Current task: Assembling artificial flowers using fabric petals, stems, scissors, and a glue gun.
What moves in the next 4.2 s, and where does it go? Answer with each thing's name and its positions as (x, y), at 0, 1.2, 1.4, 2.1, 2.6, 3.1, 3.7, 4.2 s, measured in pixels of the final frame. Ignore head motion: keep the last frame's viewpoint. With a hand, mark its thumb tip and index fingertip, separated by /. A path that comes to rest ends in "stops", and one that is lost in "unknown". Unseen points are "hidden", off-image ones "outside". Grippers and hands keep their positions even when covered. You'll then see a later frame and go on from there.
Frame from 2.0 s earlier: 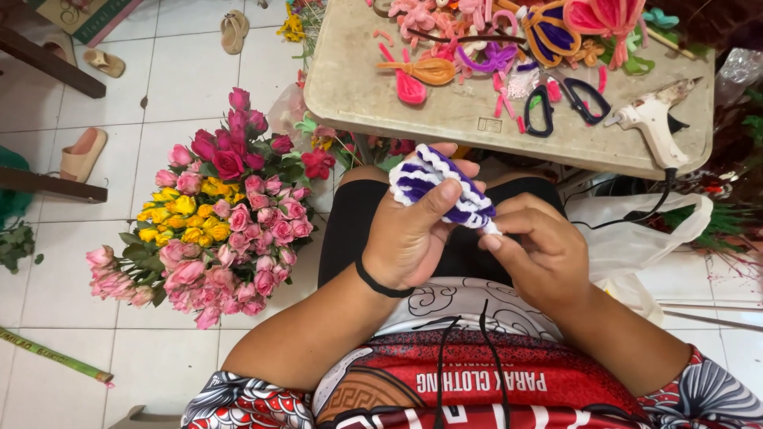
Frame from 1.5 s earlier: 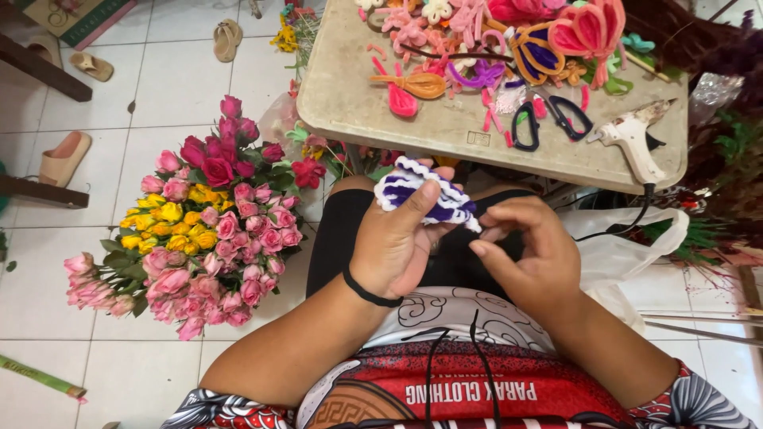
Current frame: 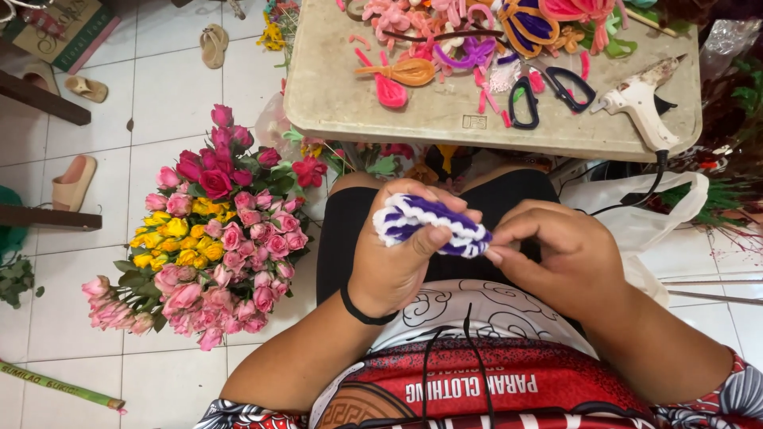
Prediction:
purple petal with white edging: (430, 225) (428, 220) (428, 220) (431, 224) (428, 220) (424, 215) (437, 250) (431, 248)
left hand: (446, 224)/(429, 195) (437, 214)/(421, 190) (436, 212)/(420, 191) (444, 218)/(429, 193) (438, 211)/(422, 189) (431, 206)/(426, 190) (435, 267)/(433, 220) (427, 265)/(428, 219)
right hand: (485, 260)/(493, 249) (498, 248)/(483, 240) (482, 245)/(482, 238) (493, 255)/(494, 246) (477, 252)/(487, 243) (521, 239)/(475, 222) (493, 266)/(495, 318) (499, 270)/(494, 302)

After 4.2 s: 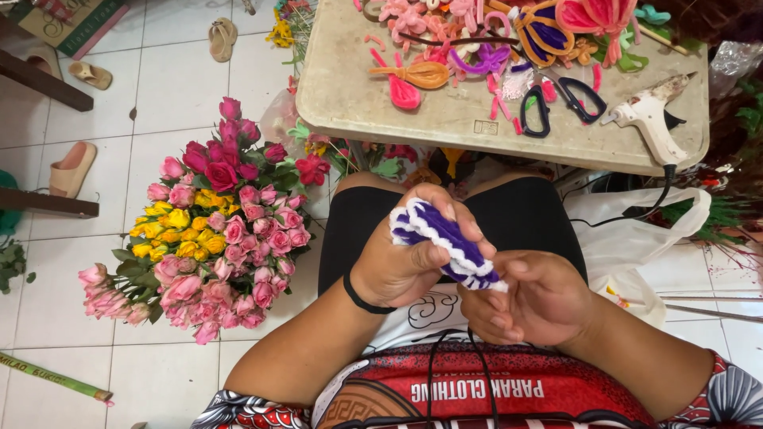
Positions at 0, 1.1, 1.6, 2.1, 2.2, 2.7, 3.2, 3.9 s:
purple petal with white edging: (446, 243) (436, 211) (439, 217) (440, 223) (440, 221) (431, 215) stops
left hand: (443, 260)/(444, 215) (437, 203)/(431, 185) (448, 209)/(440, 188) (466, 229)/(455, 175) (465, 227)/(452, 170) (444, 205)/(430, 166) (468, 227)/(461, 194) (462, 215)/(448, 210)
right hand: (511, 268)/(506, 299) (478, 248)/(486, 248) (506, 256)/(509, 253) (489, 238)/(476, 212) (493, 230)/(484, 205) (488, 239)/(497, 171) (493, 225)/(498, 150) (492, 224)/(504, 163)

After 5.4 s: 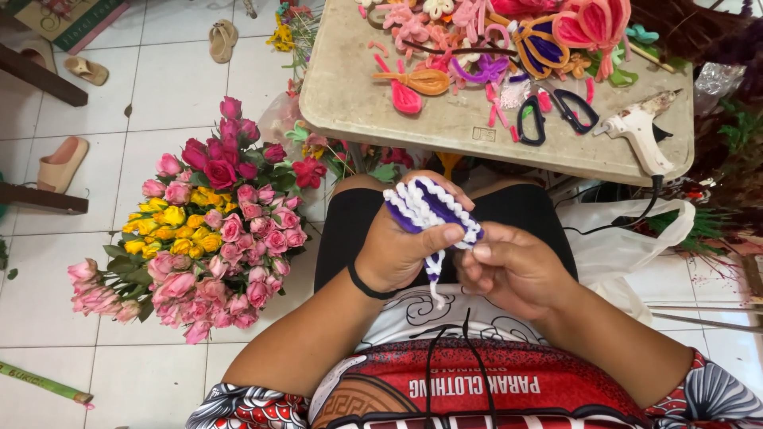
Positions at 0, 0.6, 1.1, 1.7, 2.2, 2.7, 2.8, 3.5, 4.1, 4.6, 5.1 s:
purple petal with white edging: (429, 211) (431, 207) (425, 220) (426, 172) (395, 144) (414, 145) (418, 145) (410, 149) (418, 152) (403, 159) (404, 153)
purple petal with white edging: hidden hidden hidden (481, 163) (521, 98) (445, 114) stops
purple petal with white edging: hidden hidden hidden hidden hidden hidden hidden (511, 110) (487, 119) (464, 79) (471, 75)
purple petal with white edging: hidden hidden hidden hidden hidden hidden hidden hidden (465, 110) (452, 92) (458, 99)
left hand: (462, 231)/(449, 190) (457, 216)/(439, 191) (452, 247)/(445, 201) (442, 187)/(438, 163) (412, 140)/(407, 136) (446, 139)/(433, 144) (451, 143)/(438, 145) (443, 160)/(432, 144) (457, 159)/(446, 145) (428, 160)/(424, 149) (434, 149)/(426, 136)
right hand: (480, 251)/(473, 258) (501, 229)/(483, 239) (492, 252)/(469, 260) (462, 188)/(472, 144) (493, 121)/(518, 85) (443, 169)/(452, 152) (440, 184)/(447, 170) (486, 139)/(496, 132) (473, 145)/(489, 137) (474, 119)/(485, 98) (441, 183)/(442, 177)

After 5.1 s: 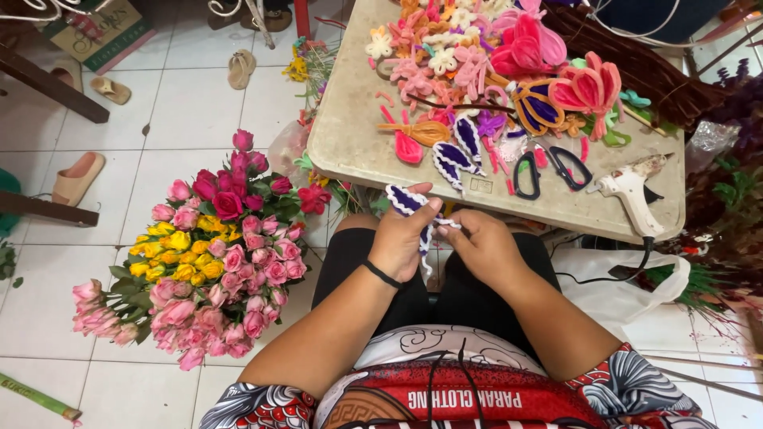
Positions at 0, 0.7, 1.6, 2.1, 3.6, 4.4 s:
purple petal with white edging: (409, 203) (489, 190) (481, 225) (487, 245) (473, 256) (476, 262)
purple petal with white edging: (424, 241) (425, 165) (445, 124) stops
left hand: (438, 202)/(431, 187) (435, 146)/(435, 129) (492, 237)/(483, 232) (495, 263)/(493, 243) (500, 273)/(476, 265) (488, 259)/(472, 261)
right hand: (443, 233)/(444, 226) (517, 213)/(512, 210) (492, 247)/(492, 250) (495, 266)/(493, 281) (488, 280)/(486, 292) (489, 277)/(484, 287)

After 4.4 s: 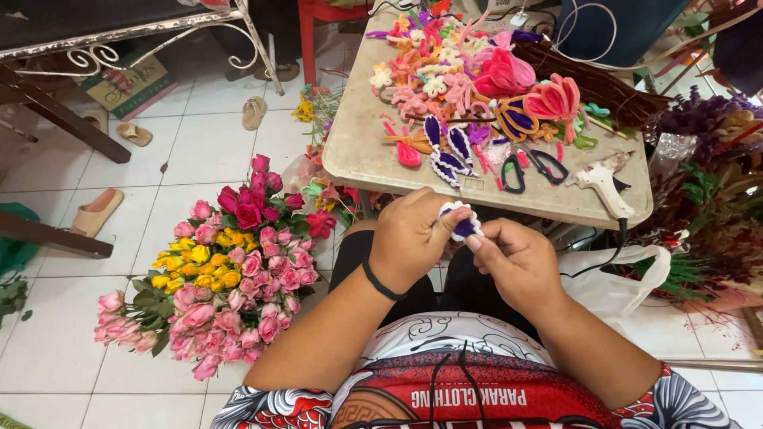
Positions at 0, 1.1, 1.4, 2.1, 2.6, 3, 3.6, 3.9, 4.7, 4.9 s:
purple petal with white edging: (460, 222) (453, 215) (447, 207) (449, 206) (393, 189) (399, 190) (395, 194) (396, 194) (395, 193) (407, 201)
black-handled scissors: (527, 164) (527, 164) (527, 164) (527, 164) (527, 164) (516, 168) (528, 163) (544, 160) (465, 258) (469, 257)
left hand: (468, 207)/(456, 215) (459, 202)/(450, 203) (474, 223)/(459, 208) (473, 225)/(463, 221) (410, 195)/(407, 193) (417, 195)/(416, 195) (417, 196)/(412, 199) (413, 199)/(416, 195) (421, 190)/(416, 191) (434, 202)/(428, 203)
right hand: (474, 239)/(470, 250) (474, 235)/(471, 248) (479, 228)/(470, 239) (475, 231)/(474, 246) (500, 220)/(500, 210) (521, 165)/(534, 140) (547, 152)/(548, 137) (540, 162)/(555, 146) (452, 277)/(460, 235) (453, 270)/(459, 232)

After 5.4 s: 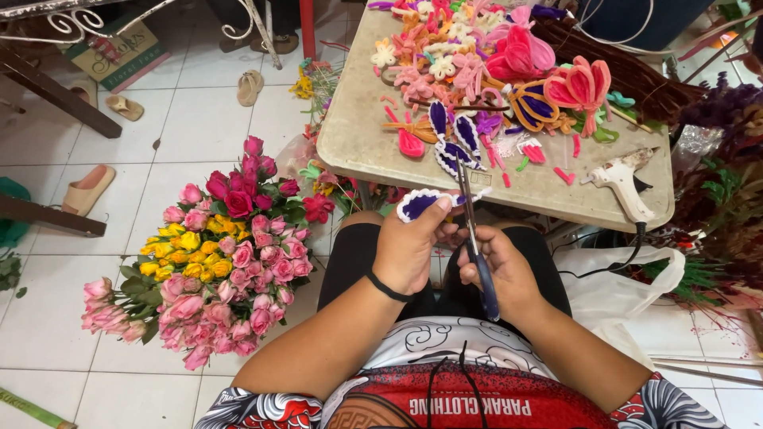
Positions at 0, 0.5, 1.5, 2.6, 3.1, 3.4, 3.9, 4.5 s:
purple petal with white edging: (421, 205) (403, 224) (365, 149) (365, 118) stops
purple petal with white edging: (448, 163) (448, 163) (448, 163) (460, 153) (464, 155) (456, 162) (430, 189) (435, 201)
black-handled scissors: (478, 256) (459, 264) (540, 168) (548, 177) stops
left hand: (450, 203)/(441, 202) (423, 220)/(422, 219) (370, 157)/(353, 142) (386, 209)/(387, 197) (423, 204)/(425, 194) (431, 194)/(434, 181) (438, 188)/(435, 190) (453, 215)/(442, 204)
right hand: (461, 267)/(463, 232) (452, 273)/(444, 254) (543, 184)/(558, 154) (480, 162)/(480, 157) (491, 164)/(486, 162) (479, 174)/(479, 167) (443, 212)/(454, 193) (447, 225)/(450, 234)

